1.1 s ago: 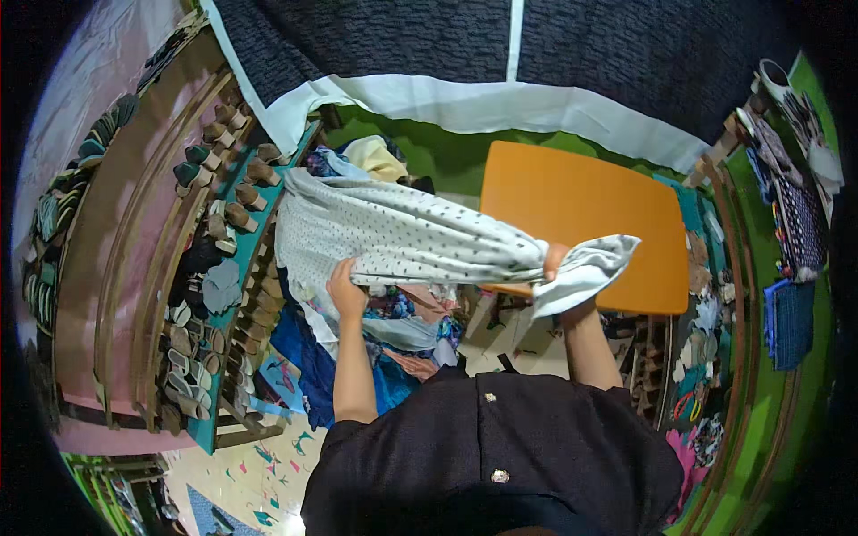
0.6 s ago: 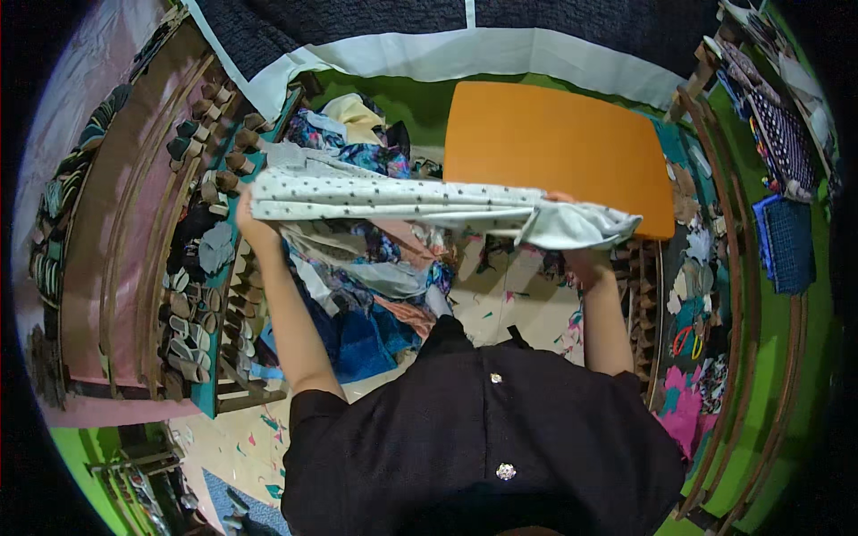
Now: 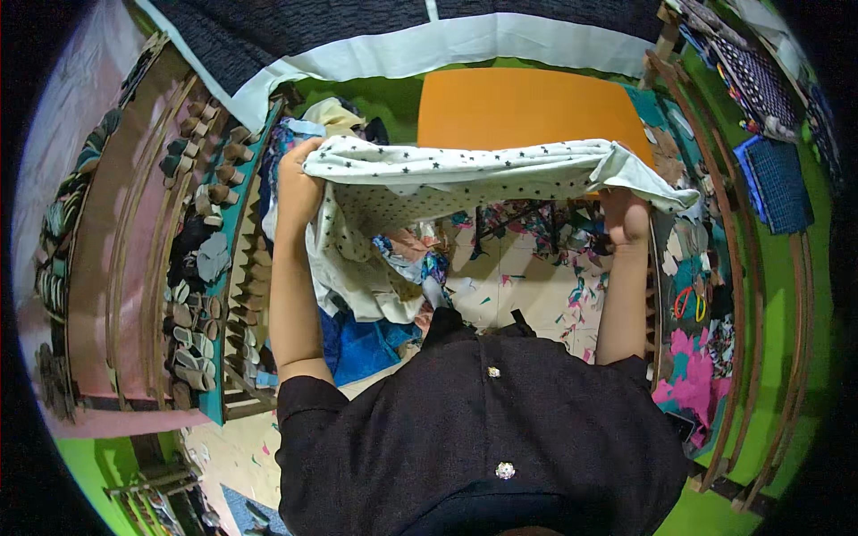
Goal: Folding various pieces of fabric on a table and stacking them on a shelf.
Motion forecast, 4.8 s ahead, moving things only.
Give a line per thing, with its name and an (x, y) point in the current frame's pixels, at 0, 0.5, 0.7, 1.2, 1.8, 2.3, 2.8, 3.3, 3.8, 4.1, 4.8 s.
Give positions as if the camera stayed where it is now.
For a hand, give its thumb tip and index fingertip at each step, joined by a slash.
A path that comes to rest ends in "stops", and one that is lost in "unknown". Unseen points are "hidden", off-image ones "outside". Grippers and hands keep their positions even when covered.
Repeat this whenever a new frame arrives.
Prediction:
white star-patterned fabric: (436, 181) (546, 197) (555, 240) (595, 276) (626, 324) (622, 259) (661, 193) (666, 227) (656, 229) (653, 244) (653, 228)
left hand: (329, 154)/(338, 147) (501, 129)/(518, 129) (544, 174)/(561, 171) (610, 224)/(624, 224) (578, 246)/(596, 236) (535, 145)/(543, 133) (549, 69)/(562, 59) (672, 212)/(685, 191) (667, 174)/(678, 171) (651, 182)/(656, 177) (591, 120)/(599, 113)
right hand: (635, 169)/(618, 147) (721, 256)/(726, 212) (660, 290)/(674, 233) (640, 275)/(635, 265) (689, 341)/(694, 356) (710, 310)/(711, 306) (753, 286)/(759, 284) (691, 222)/(698, 221) (677, 281)/(682, 270) (687, 291)/(689, 287) (737, 335)/(734, 335)

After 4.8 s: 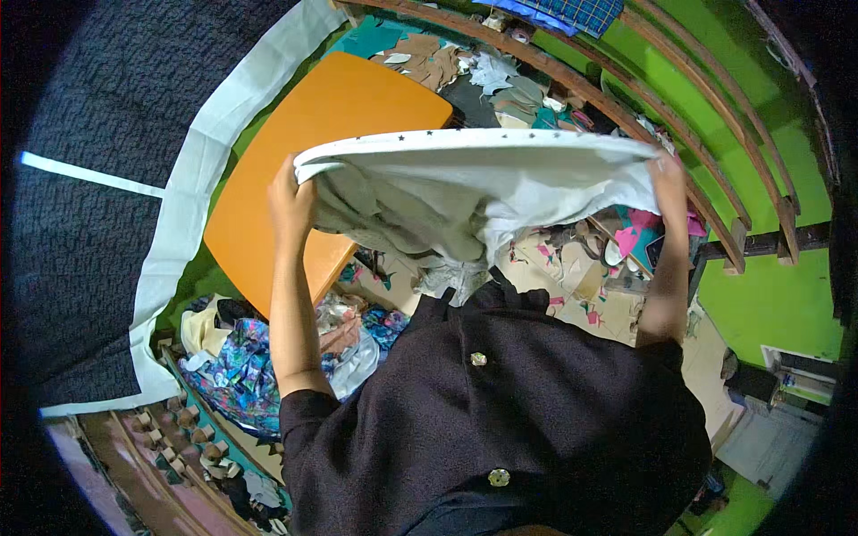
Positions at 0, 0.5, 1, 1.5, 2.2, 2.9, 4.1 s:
white star-patterned fabric: (463, 190) (442, 253) (469, 227) (481, 238) (483, 237) (465, 256) (417, 248)
left hand: (307, 175)/(308, 155) (384, 235)/(382, 226) (416, 224)/(411, 212) (495, 262)/(463, 189) (462, 223)/(448, 185) (430, 231)/(431, 232) (400, 237)/(402, 245)
right hand: (648, 164)/(644, 161) (494, 234)/(495, 198) (516, 199)/(506, 196) (488, 224)/(497, 229) (500, 214)/(510, 232) (501, 232)/(480, 221) (452, 248)/(441, 243)

